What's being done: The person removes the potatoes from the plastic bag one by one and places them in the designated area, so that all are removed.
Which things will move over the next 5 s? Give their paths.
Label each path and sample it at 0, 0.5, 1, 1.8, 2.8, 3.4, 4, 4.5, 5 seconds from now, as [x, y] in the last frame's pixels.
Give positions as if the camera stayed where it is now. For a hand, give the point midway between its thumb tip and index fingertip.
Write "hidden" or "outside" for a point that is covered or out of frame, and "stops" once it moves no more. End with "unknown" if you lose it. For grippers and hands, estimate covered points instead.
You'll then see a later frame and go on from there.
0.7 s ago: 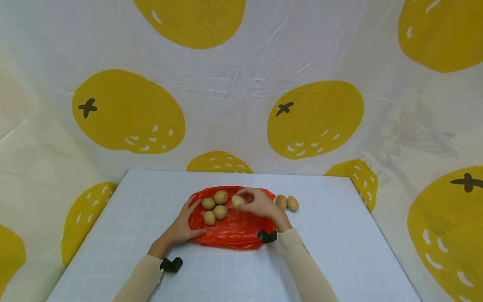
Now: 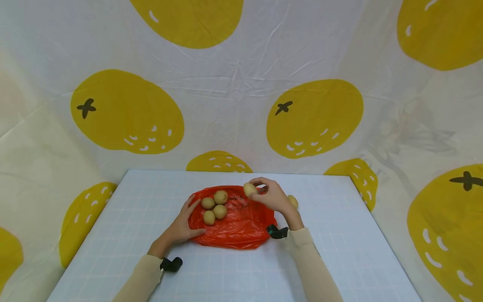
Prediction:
small pale oval potato: [250, 190] [258, 187] [266, 186] [281, 191] [296, 195] [302, 197] [304, 199] stops
right hand: [248, 191] [256, 188] [264, 186] [281, 191] [297, 194] [302, 196] [304, 199] stops

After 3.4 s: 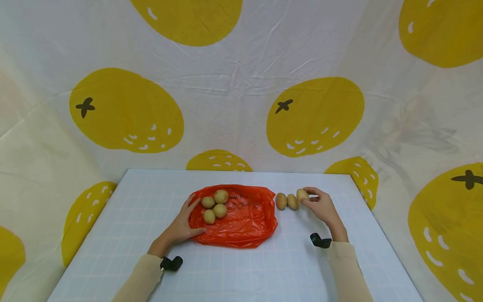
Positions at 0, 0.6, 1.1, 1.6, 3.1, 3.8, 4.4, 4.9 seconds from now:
right hand: [303, 195] [305, 198] [304, 200] [304, 201] [303, 200] [306, 199] [299, 196] [289, 195]

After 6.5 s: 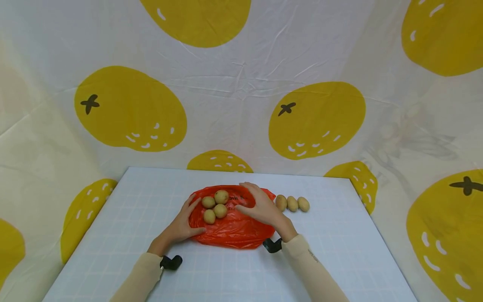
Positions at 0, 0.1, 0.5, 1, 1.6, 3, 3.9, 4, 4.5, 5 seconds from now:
large round spotted potato: [221, 196] [221, 196] [221, 196] [221, 196] [221, 196] [221, 197] [223, 193] [224, 192] [230, 189] [243, 187]
right hand: [235, 197] [233, 198] [227, 200] [224, 198] [220, 196] [219, 197] [223, 194] [224, 193] [230, 189] [244, 188]

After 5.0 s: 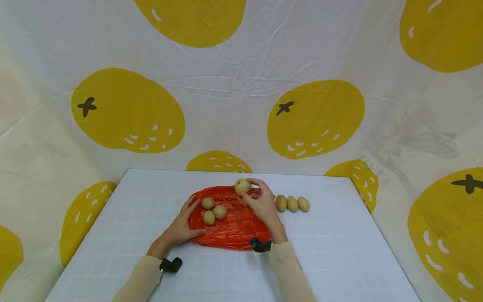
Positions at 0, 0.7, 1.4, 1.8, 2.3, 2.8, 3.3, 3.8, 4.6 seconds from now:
large round spotted potato: [242, 187] [267, 187] [283, 189] [293, 191] [304, 192] [312, 195] [317, 198] [318, 201] [318, 204]
right hand: [243, 188] [269, 188] [286, 190] [295, 192] [307, 193] [316, 195] [322, 198] [322, 201] [321, 205]

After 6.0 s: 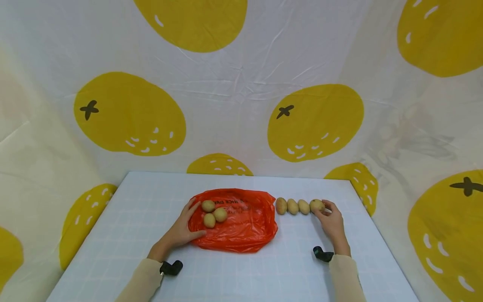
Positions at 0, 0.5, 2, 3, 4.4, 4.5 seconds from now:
right hand: [319, 206] [320, 206] [304, 202] [266, 194] [227, 195] [226, 195]

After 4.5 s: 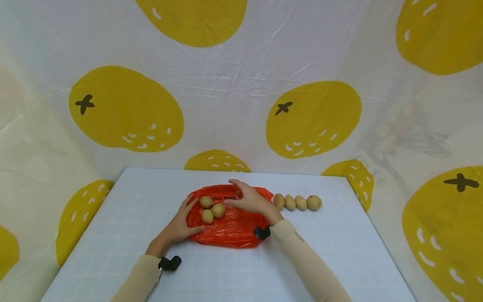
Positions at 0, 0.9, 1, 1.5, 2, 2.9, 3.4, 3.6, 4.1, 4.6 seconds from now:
right hand: [224, 192] [219, 200] [218, 201] [216, 208] [215, 211] [214, 213] [215, 212] [215, 212] [217, 211] [220, 208]

